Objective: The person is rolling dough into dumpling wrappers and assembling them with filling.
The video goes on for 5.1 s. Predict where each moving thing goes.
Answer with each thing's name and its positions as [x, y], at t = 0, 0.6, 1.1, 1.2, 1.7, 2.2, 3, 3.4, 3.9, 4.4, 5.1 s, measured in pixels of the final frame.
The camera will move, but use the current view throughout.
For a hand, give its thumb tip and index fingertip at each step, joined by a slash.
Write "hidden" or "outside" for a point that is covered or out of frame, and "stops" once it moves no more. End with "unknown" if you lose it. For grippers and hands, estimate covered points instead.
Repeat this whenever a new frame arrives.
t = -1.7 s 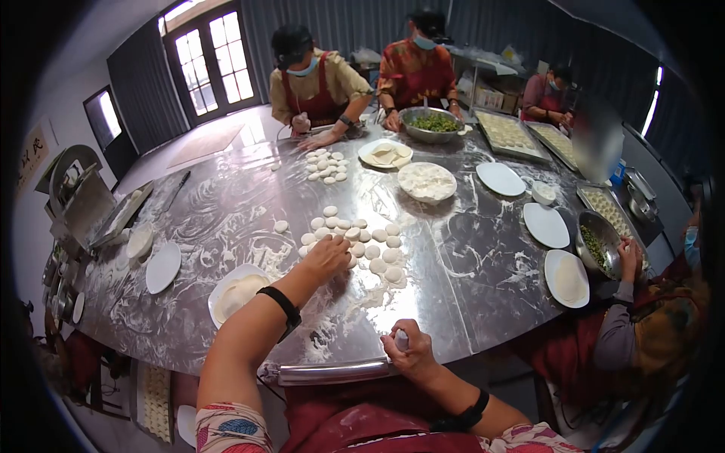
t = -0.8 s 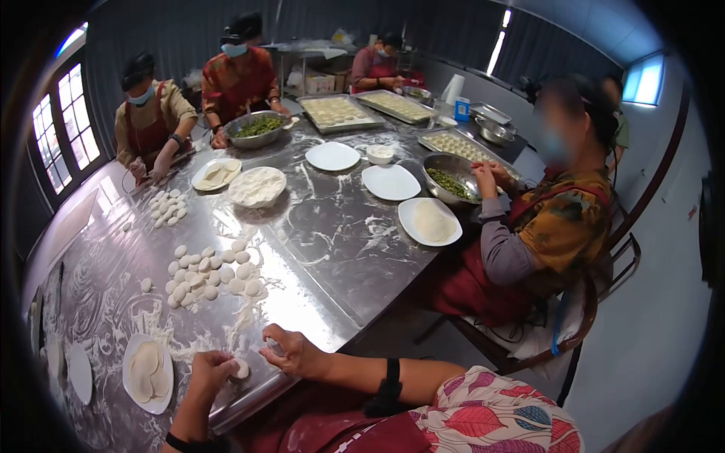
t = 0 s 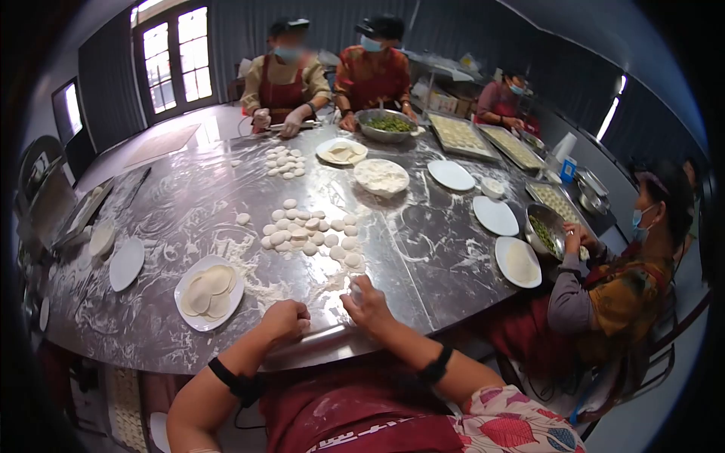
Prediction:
steel rolling pin with upright handle: [312, 340] [314, 345] [322, 344] [319, 333] [335, 345] [338, 348] [342, 352] [342, 353] [342, 352] [338, 353] [315, 351]
round piece of dough: [304, 325] [307, 331] [305, 329] [295, 326] [292, 307] [307, 326] stops
left hand: [307, 325]/[304, 321] [299, 331]/[299, 328] [300, 329]/[297, 328] [301, 325]/[296, 325] [288, 307]/[283, 295] [310, 329]/[302, 318] [307, 328]/[299, 316] [303, 325]/[296, 315] [306, 328]/[298, 319] [305, 326]/[301, 321] [302, 317]/[298, 315]
right hand: [342, 296]/[354, 283] [347, 303]/[356, 290] [346, 304]/[356, 289] [334, 284]/[344, 269] [349, 315]/[362, 297] [347, 312]/[359, 289] [350, 311]/[363, 296] [350, 312]/[363, 297] [351, 312]/[363, 299] [351, 312]/[362, 298] [359, 315]/[364, 308]

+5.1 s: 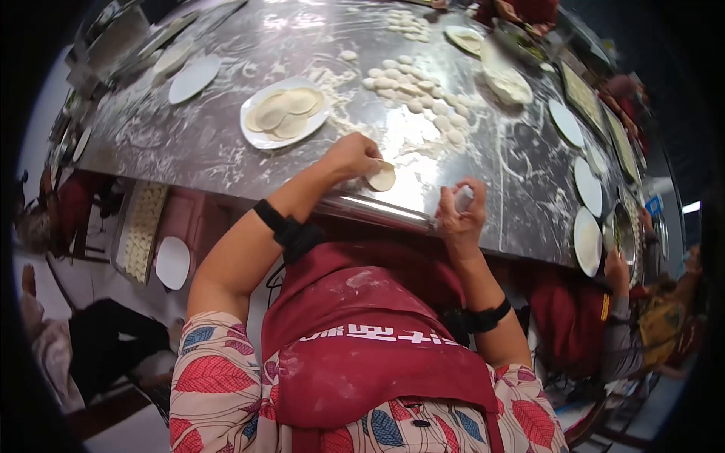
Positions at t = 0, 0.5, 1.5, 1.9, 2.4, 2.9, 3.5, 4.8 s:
steel rolling pin with upright handle: [379, 208] [376, 191] [375, 202] [374, 189] [374, 191] [367, 206] [372, 178] [355, 201]
round piece of dough: [381, 176] [388, 171] [388, 178] [390, 173] [388, 174] [390, 178] [385, 166] [275, 107]
left hand: [379, 167]/[375, 164] [388, 168]/[384, 164] [383, 163]/[384, 160] [392, 168]/[389, 164] [382, 168]/[381, 164] [378, 160]/[383, 160] [389, 157]/[379, 158] [251, 87]/[248, 88]
right hand: [446, 190]/[457, 185] [441, 153]/[453, 147] [439, 172]/[455, 165] [438, 151]/[453, 144] [439, 153]/[455, 147] [441, 186]/[457, 180] [434, 134]/[448, 127] [443, 191]/[454, 185]

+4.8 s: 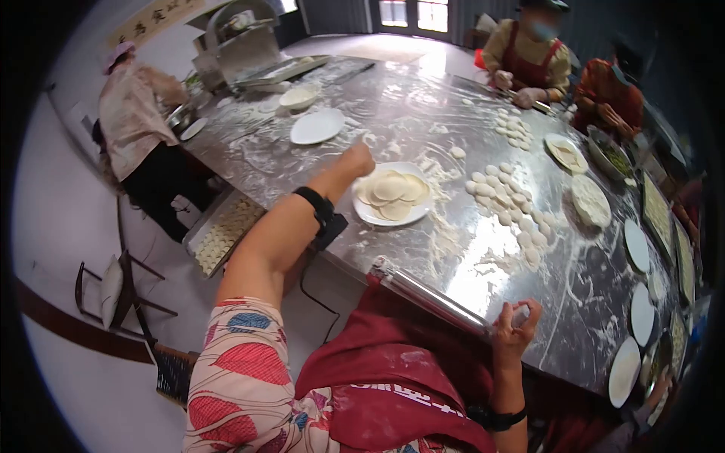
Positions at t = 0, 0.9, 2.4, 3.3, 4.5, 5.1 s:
steel rolling pin with upright handle: [433, 299] [433, 299] [465, 289] [456, 286] [441, 292] [441, 292]
white plate of dumpling wrappers: [393, 194] [399, 192] [565, 297] [603, 295] stops
round piece of dough: [389, 187] [399, 185] [575, 295] [608, 290] stops
round piece of dough: [458, 153] [458, 153] [458, 153] [458, 153] [458, 153] [474, 184]
left hand: [371, 162]/[368, 161] [370, 202]/[372, 202] [480, 287]/[488, 264] [452, 295]/[464, 279] [442, 168]/[446, 155] [469, 186]/[475, 181]
right hand: [508, 307]/[519, 304] [512, 293]/[524, 290] [577, 346]/[570, 332] [601, 322]/[599, 319] [519, 277]/[520, 282] [516, 282]/[518, 287]

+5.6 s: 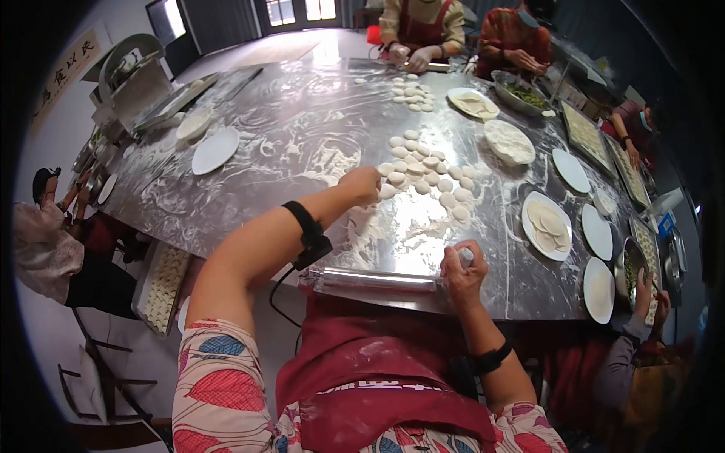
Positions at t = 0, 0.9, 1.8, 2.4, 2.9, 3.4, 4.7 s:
steel rolling pin with upright handle: [375, 281] [378, 287] [383, 287] [391, 271] [386, 267] [373, 294] [385, 284]
round piece of dough: [375, 190] [392, 258] [391, 261] [396, 256] [397, 252] [359, 262] [396, 259]
left hand: [378, 201]/[374, 190] [393, 264]/[393, 248] [390, 250]/[390, 244] [392, 254]/[393, 248] [393, 252]/[396, 246] [361, 256]/[358, 249] [392, 258]/[390, 256]
right hand: [447, 250]/[453, 254] [446, 256]/[454, 258] [446, 256]/[454, 253] [443, 228]/[449, 229] [440, 221]/[449, 220] [445, 275]/[455, 273] [443, 244]/[451, 243]

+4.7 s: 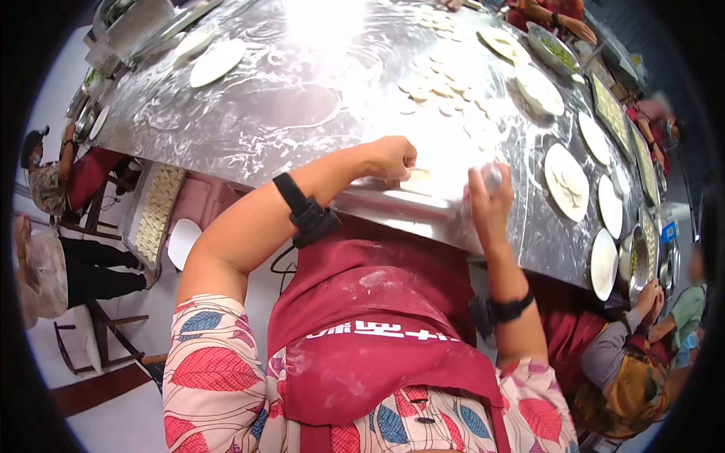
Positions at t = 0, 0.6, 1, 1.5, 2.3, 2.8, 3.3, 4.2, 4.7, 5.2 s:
steel rolling pin with upright handle: [401, 204] [411, 187] [411, 183] [408, 181] [394, 209] [411, 206] [426, 186] [396, 188] [393, 190] [390, 199]
round piece of dough: [415, 179] [425, 171] [428, 171] [425, 171] [414, 179] [411, 183] [468, 140] [544, 165] [565, 178] [565, 178]
left hand: [410, 176]/[407, 176] [423, 172]/[417, 170] [421, 169]/[419, 165] [427, 165]/[424, 163] [402, 164]/[409, 164] [413, 174]/[408, 171] [485, 145]/[482, 147] [427, 208]/[429, 182] [419, 206]/[422, 187] [267, 127]/[265, 119]
right hand: [471, 169]/[480, 169] [467, 148]/[479, 147] [465, 135]/[476, 133] [464, 135]/[475, 134] [473, 187]/[484, 191] [474, 181]/[486, 184] [480, 159]/[485, 143] [559, 153]/[552, 157] [556, 193]/[553, 188] [480, 162]/[479, 162]

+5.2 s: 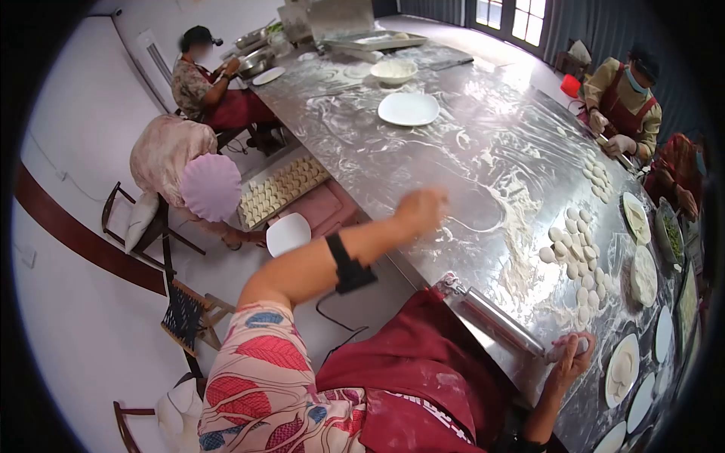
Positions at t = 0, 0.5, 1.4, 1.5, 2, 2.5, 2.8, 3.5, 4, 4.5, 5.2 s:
steel rolling pin with upright handle: [501, 320] [501, 320] [501, 320] [501, 320] [501, 320] [501, 320] [495, 337] [510, 323] [507, 326] [499, 335] [514, 317]
empty white plate: [409, 109] [408, 109] [468, 215] [472, 216] stops
round piece of dough: [547, 255] [547, 255] [547, 255] [547, 255] [548, 254] [545, 292] [517, 316] [529, 315] [525, 318] [522, 323] [536, 314]
left hand: [443, 212]/[442, 203] [399, 123]/[400, 121] [443, 248]/[444, 246] [446, 248]/[448, 244] [547, 258]/[543, 244] [542, 301]/[546, 288] [525, 311]/[529, 305] [528, 319]/[530, 313] [525, 318]/[528, 312] [523, 316]/[523, 312] [532, 318]/[527, 314]
right hand: [577, 335]/[576, 334] [576, 337]/[574, 337] [571, 347]/[572, 346] [570, 347]/[572, 346] [567, 352]/[568, 353] [565, 358]/[566, 362] [563, 352]/[575, 350] [577, 317]/[585, 317] [571, 326]/[582, 325] [564, 344]/[577, 344] [576, 316]/[587, 315]

